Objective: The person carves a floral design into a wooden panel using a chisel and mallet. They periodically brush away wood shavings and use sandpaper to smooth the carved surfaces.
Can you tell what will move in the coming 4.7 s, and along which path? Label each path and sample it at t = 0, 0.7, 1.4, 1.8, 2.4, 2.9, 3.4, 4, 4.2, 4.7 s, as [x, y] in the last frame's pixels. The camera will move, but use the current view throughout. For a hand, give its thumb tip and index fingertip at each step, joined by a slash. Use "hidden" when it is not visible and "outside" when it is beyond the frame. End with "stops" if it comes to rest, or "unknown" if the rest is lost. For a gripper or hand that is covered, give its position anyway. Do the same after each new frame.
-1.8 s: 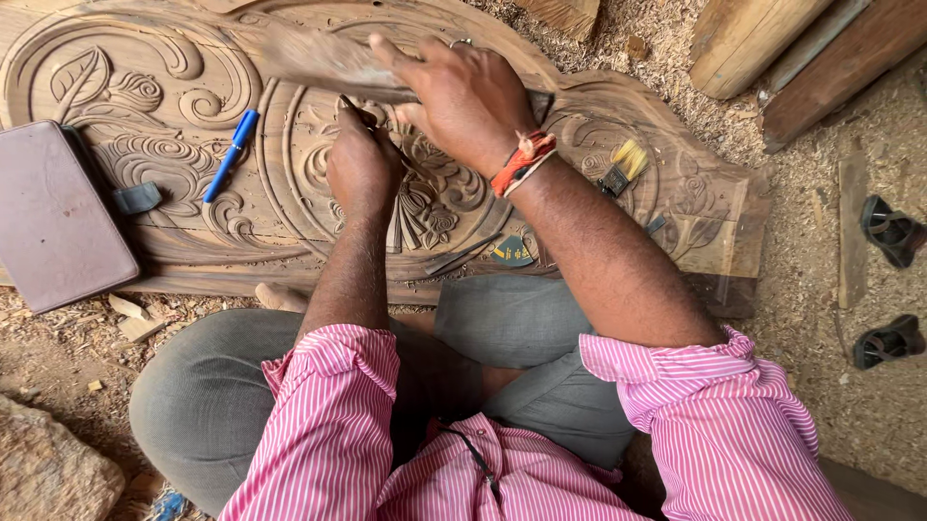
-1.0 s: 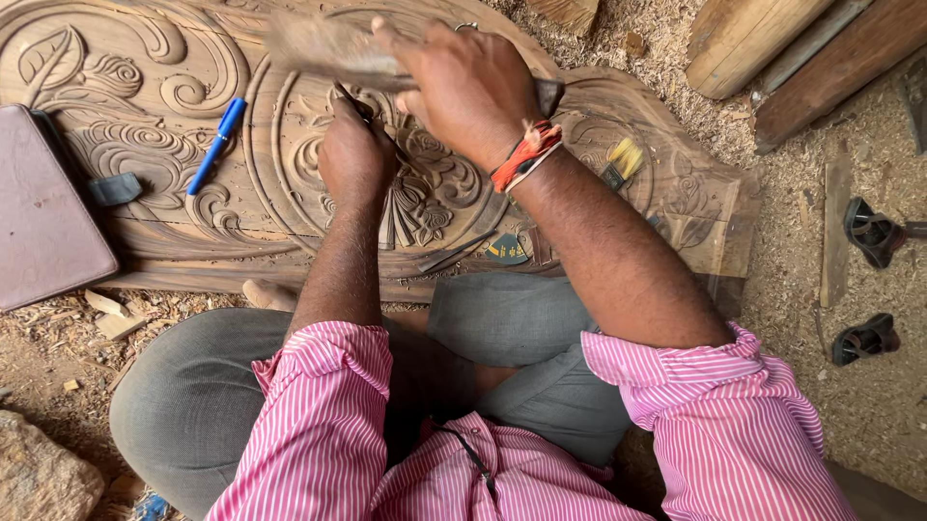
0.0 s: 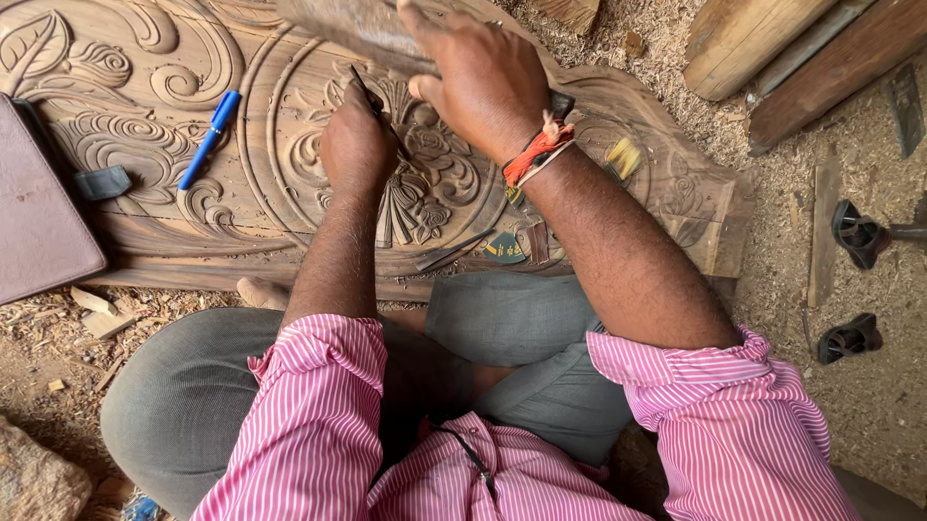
wooden mallet stick: [413, 51] [439, 76] [431, 59] [453, 76] [454, 70] [436, 44] [448, 72] [444, 84] [438, 94] [415, 90]
thin steel chisel: [372, 104] [388, 113] [383, 111] [391, 113] [385, 108] [379, 103] [379, 112] [381, 123] [379, 124] [376, 132]
left hand: [393, 124]/[368, 109] [393, 118]/[371, 109] [394, 120]/[374, 115] [387, 119]/[375, 114] [385, 120]/[377, 115] [390, 123]/[374, 115] [383, 125]/[373, 115] [382, 133]/[370, 122] [378, 135]/[369, 126] [379, 137]/[362, 132]
right hand: [423, 97]/[419, 27] [423, 108]/[404, 22] [426, 95]/[416, 6] [439, 102]/[431, 26] [435, 93]/[429, 20] [426, 89]/[422, 8] [436, 106]/[435, 35] [433, 117]/[422, 42] [426, 118]/[413, 39] [425, 132]/[409, 53]

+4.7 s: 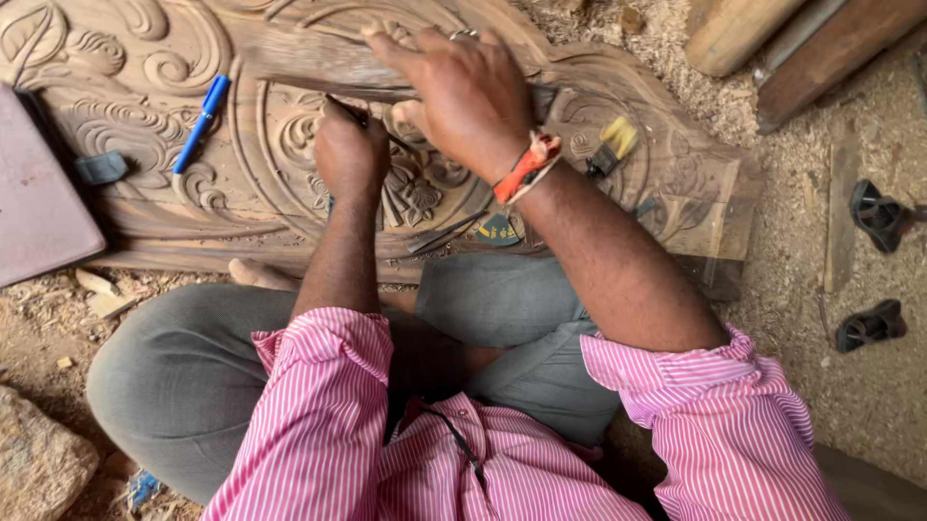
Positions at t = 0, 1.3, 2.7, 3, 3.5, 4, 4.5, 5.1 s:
wooden mallet stick: [391, 75] [403, 109] [415, 140] [421, 148] [588, 114] [583, 132] [578, 126] [566, 119]
thin steel chisel: [365, 120] hidden hidden hidden [470, 190] [393, 159] [303, 123] [377, 147]
left hand: [367, 125]/[351, 121] [371, 130]/[349, 131] [384, 164]/[374, 173] [390, 165]/[378, 169] [482, 193]/[469, 166] [363, 134]/[333, 126] [303, 114]/[273, 107] [369, 171]/[368, 171]
right hand: [404, 118]/[382, 38] [398, 131]/[357, 60] [418, 148]/[367, 128] [430, 153]/[386, 139] [567, 139]/[566, 138] [554, 157]/[577, 162] [551, 156]/[595, 129] [494, 160]/[506, 150]

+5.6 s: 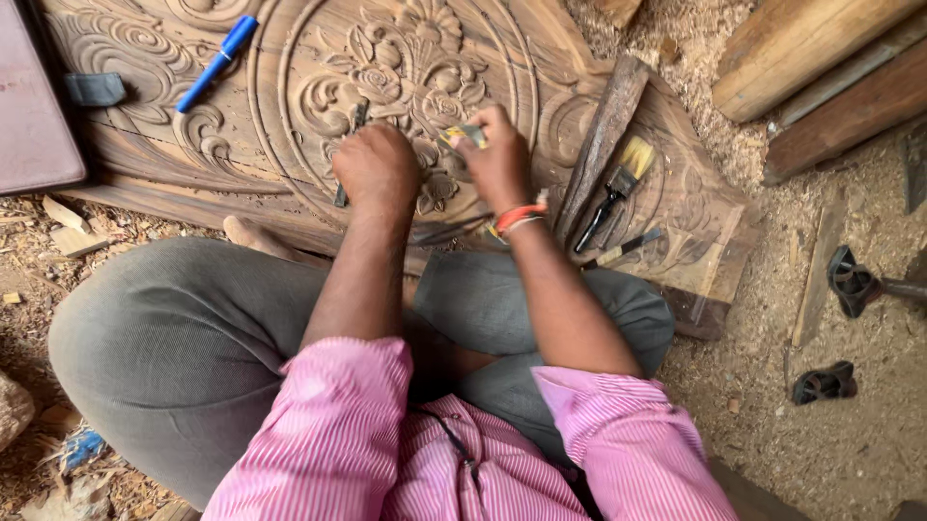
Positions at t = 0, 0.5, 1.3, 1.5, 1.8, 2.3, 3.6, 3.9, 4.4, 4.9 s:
thin steel chisel: [406, 156] [398, 180] stops
green and yellow sandpaper piece: [465, 136] [436, 120] [444, 130] [446, 132] [446, 129] [447, 123] [465, 141] [463, 126] [457, 131] [445, 120]
left hand: [415, 158]/[384, 154] outside [397, 1]/outside [402, 6]/outside [412, 11]/outside [400, 5]/outside [434, 17]/outside [436, 27]/[417, 8] [440, 36]/[419, 16] [441, 38]/[420, 18]
right hand: [459, 140]/[474, 125] [432, 119]/[442, 107] [420, 113]/[428, 98] [429, 117]/[434, 96] [422, 112]/[428, 92] [422, 114]/[432, 94] [462, 149]/[472, 139] [463, 134]/[468, 122] [447, 125]/[453, 109] [439, 121]/[444, 103]

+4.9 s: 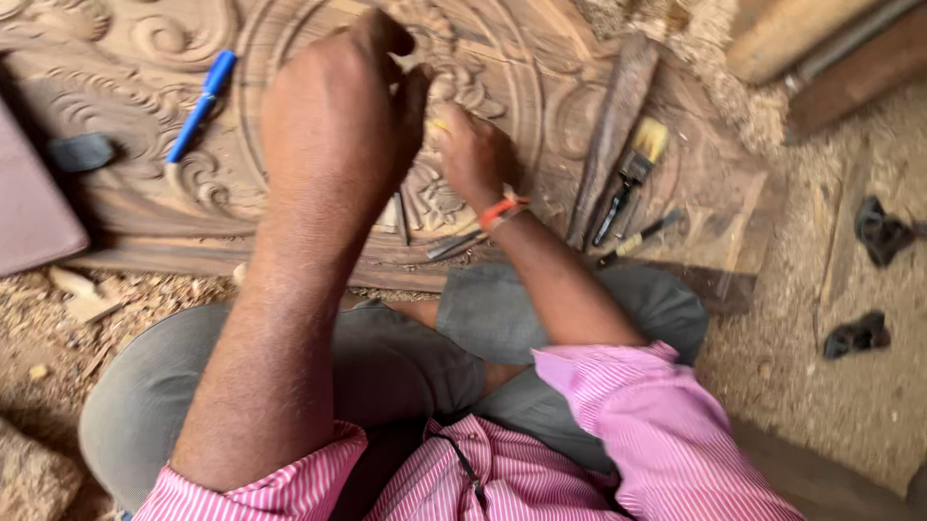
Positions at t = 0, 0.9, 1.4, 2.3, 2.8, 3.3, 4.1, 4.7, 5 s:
green and yellow sandpaper piece: [437, 126] [425, 115] [525, 186] [475, 179] [444, 173] [441, 173] [436, 173] [441, 189] [445, 177]
left hand: [425, 71]/[398, 52] [409, 87]/[384, 80] [397, 172]/[324, 138] [406, 97]/[358, 96] outside/[310, 11] [349, 3]/[323, 22] [344, 13]/[325, 25] [347, 24]/[314, 18] [368, 47]/[317, 42]
right hand: [432, 129]/[435, 109] [429, 118]/[438, 106] [511, 177]/[510, 166] [473, 175]/[471, 163] [457, 170]/[451, 157] [451, 164]/[452, 162] [440, 172]/[438, 162] [444, 186]/[444, 176] [453, 174]/[447, 154]

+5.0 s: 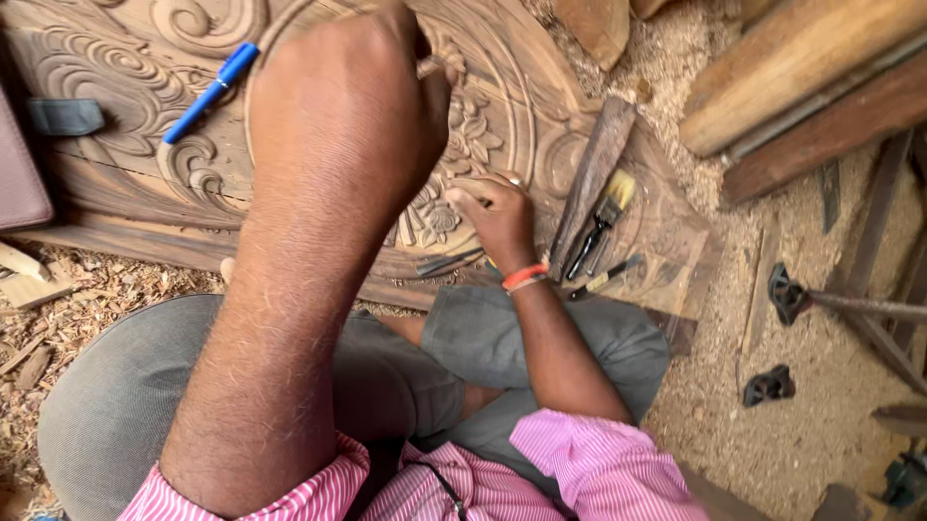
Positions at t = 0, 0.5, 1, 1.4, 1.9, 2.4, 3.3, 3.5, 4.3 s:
thin steel chisel: [374, 249] [374, 249] [374, 249] [374, 249] [439, 125] [568, 210] [537, 216] [581, 192] [546, 208]
green and yellow sandpaper piece: [453, 195] [443, 172] [436, 151] [443, 148] [478, 202] [511, 200] hidden hidden hidden
left hand: [451, 63]/[404, 48] [441, 62]/[413, 53] [392, 154]/[359, 151] [359, 161]/[322, 163] [422, 102]/[399, 98] [504, 179]/[473, 180] [480, 221]/[458, 221] [402, 168]/[389, 174] [365, 151]/[331, 142]
right hand: [461, 193]/[459, 174] [440, 182]/[444, 175] [442, 172]/[452, 163] [445, 166]/[455, 155] [466, 216]/[482, 208] [521, 200]/[510, 194] [507, 210]/[493, 193] [585, 176]/[555, 173] [532, 170]/[515, 168]

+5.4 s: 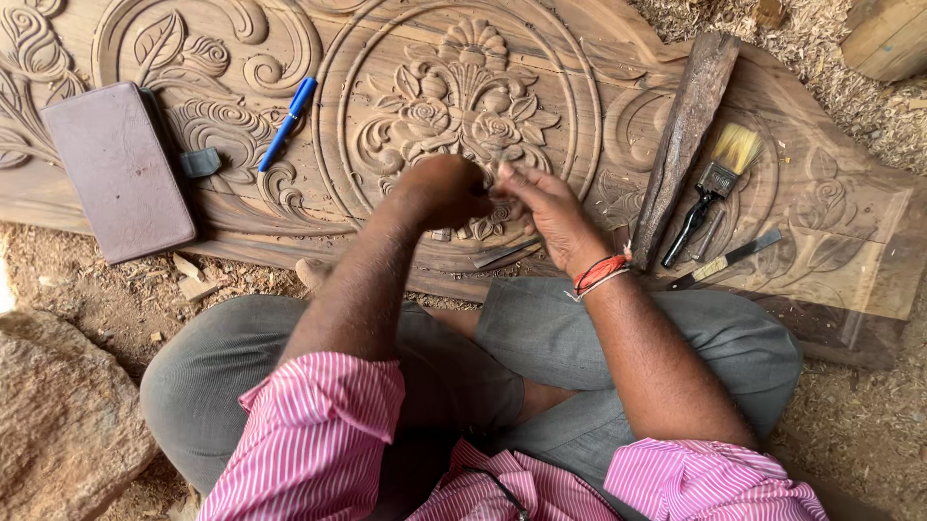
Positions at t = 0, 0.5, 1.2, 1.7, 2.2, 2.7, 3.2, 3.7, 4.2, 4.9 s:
thin steel chisel: [500, 185] [562, 167] [564, 159] [562, 159] [563, 160] [564, 158] [552, 174] [554, 177] [558, 172] [564, 173]
dark flat chisel: [471, 185] [566, 164] [571, 160] [568, 166] [569, 164] [570, 159] [551, 156] [552, 159] [557, 154] [564, 157]
reddish-brown sandpaper piece: hidden [422, 133] [460, 120] [468, 125] [477, 111] [486, 116] [488, 113] hidden hidden [492, 120]
left hand: [488, 210]/[474, 215] [428, 119]/[411, 93] [426, 140]/[429, 139] [464, 123]/[451, 126] [456, 134]/[445, 116] [471, 106]/[460, 122] [471, 105]/[465, 124] [471, 100]/[462, 123] [469, 139]/[445, 141] [480, 116]/[472, 120]
right hand: [509, 176]/[496, 184] [570, 139]/[550, 157] [573, 138]/[552, 155] [568, 143]/[549, 160] [567, 140]/[548, 157] [567, 138]/[546, 156] [546, 153]/[525, 155] [546, 150]/[525, 154] [553, 146]/[530, 150] [558, 149]/[536, 152]

